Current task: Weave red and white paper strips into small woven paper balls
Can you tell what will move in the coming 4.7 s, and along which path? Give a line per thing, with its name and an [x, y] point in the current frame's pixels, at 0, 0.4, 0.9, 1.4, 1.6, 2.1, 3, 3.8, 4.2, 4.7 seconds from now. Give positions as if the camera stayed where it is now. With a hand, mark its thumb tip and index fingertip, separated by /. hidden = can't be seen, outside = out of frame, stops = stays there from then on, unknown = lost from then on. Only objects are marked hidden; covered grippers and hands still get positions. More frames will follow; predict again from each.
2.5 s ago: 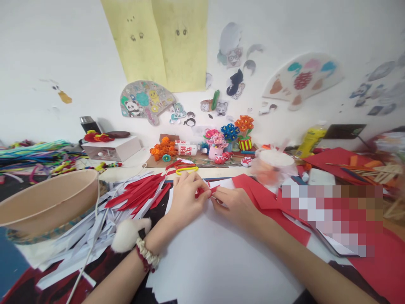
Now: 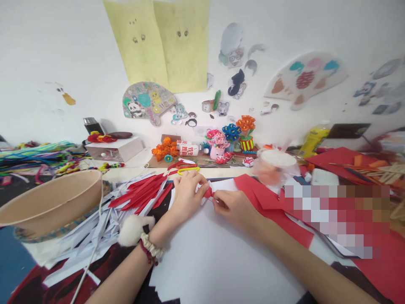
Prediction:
partly woven red and white paper ball: [208, 193] [209, 191] [209, 187] [214, 185] [214, 185] [213, 184] [211, 181] [209, 179] [211, 181] [210, 184]
left hand: [206, 184]/[207, 189] [206, 184]/[207, 188] [201, 189]/[207, 179] [212, 193]/[210, 195] [213, 194]/[209, 197] [214, 195]/[211, 195] [210, 192]/[210, 192] [211, 189]/[209, 191] [211, 188]/[211, 190] [209, 186]/[208, 189]
right hand: [218, 201]/[219, 208] [217, 201]/[220, 208] [221, 197]/[222, 193] [219, 195]/[222, 201] [218, 195]/[221, 199] [219, 192]/[220, 196] [217, 191]/[218, 194] [215, 187]/[215, 191] stops

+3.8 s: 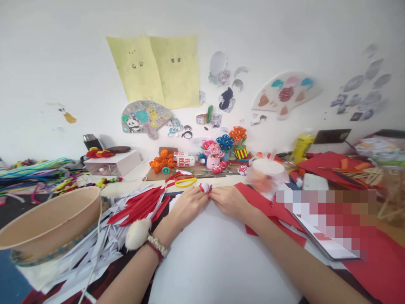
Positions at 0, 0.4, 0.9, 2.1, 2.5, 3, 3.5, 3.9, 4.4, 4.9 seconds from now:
partly woven red and white paper ball: [206, 189] [208, 191] [207, 194] [205, 194] [205, 196] [204, 195] [204, 197] stops
left hand: [208, 199]/[207, 202] [208, 199]/[208, 200] [206, 196]/[206, 200] [204, 189]/[204, 195] [205, 191]/[203, 196] [206, 194]/[203, 199] [203, 193]/[202, 199] [202, 191]/[203, 195] [202, 190]/[202, 195] [198, 188]/[202, 187]
right hand: [212, 197]/[212, 201] [214, 197]/[210, 202] [212, 196]/[212, 201] [208, 200]/[209, 203] [208, 202]/[210, 210] [208, 202]/[210, 207] [206, 204]/[209, 210] [207, 204]/[210, 214] stops

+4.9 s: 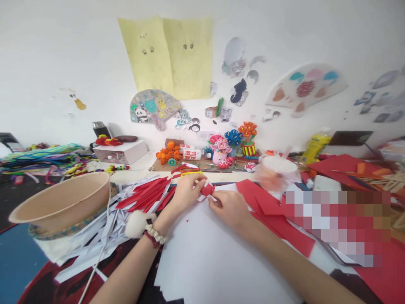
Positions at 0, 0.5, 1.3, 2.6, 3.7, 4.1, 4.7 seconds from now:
partly woven red and white paper ball: [207, 191] [208, 192] [210, 191] [213, 186] stops
left hand: [205, 181]/[208, 181] [209, 186]/[209, 190] [209, 185]/[210, 194] unknown
right hand: [212, 199]/[216, 207] [216, 193]/[219, 200] [216, 194]/[217, 204] [216, 195]/[215, 194] [219, 192]/[217, 196] stops

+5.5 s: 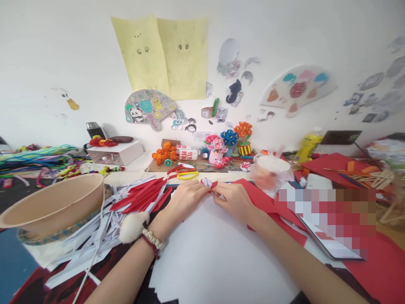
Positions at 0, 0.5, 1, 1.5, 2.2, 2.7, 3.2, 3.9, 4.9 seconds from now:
left hand: [211, 195]/[212, 195] [212, 194]/[212, 194] [210, 193]/[209, 193] [209, 196]/[204, 201] [207, 200]/[202, 204] [210, 201]/[204, 206] [207, 198]/[205, 202] [208, 193]/[206, 197] [208, 195]/[210, 198]
right hand: [217, 193]/[215, 198] [217, 192]/[216, 198] [216, 192]/[217, 200] [212, 193]/[215, 200] [210, 196]/[213, 202] [209, 197]/[213, 202] [210, 195]/[209, 199] [216, 189]/[214, 195] [218, 190]/[214, 197]

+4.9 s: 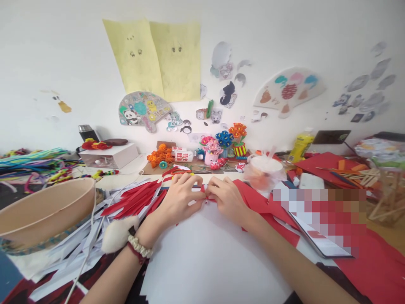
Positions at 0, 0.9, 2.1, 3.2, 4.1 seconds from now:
left hand: [202, 197]/[204, 200] [205, 188]/[204, 194] [200, 185]/[200, 190] [198, 183]/[198, 189] [203, 187]/[201, 189]

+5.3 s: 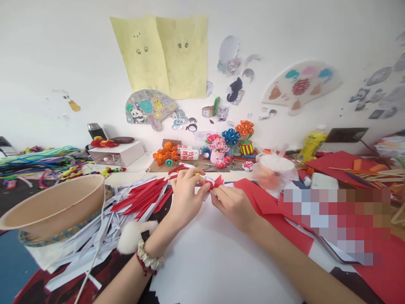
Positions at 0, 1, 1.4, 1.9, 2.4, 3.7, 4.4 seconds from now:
partly woven red and white paper ball: [211, 185] [205, 179] [206, 183] [207, 186] [211, 191] stops
left hand: [208, 183]/[208, 190] [207, 182]/[206, 173] [211, 187]/[211, 178] [212, 188]/[212, 186] [217, 195]/[220, 192] [206, 192]/[206, 194] [205, 194]/[207, 194]
right hand: [213, 191]/[217, 203] [211, 187]/[209, 194] [215, 183]/[215, 180] [214, 188]/[220, 190] [214, 188]/[220, 191] [210, 200]/[208, 195] [212, 194]/[210, 198]

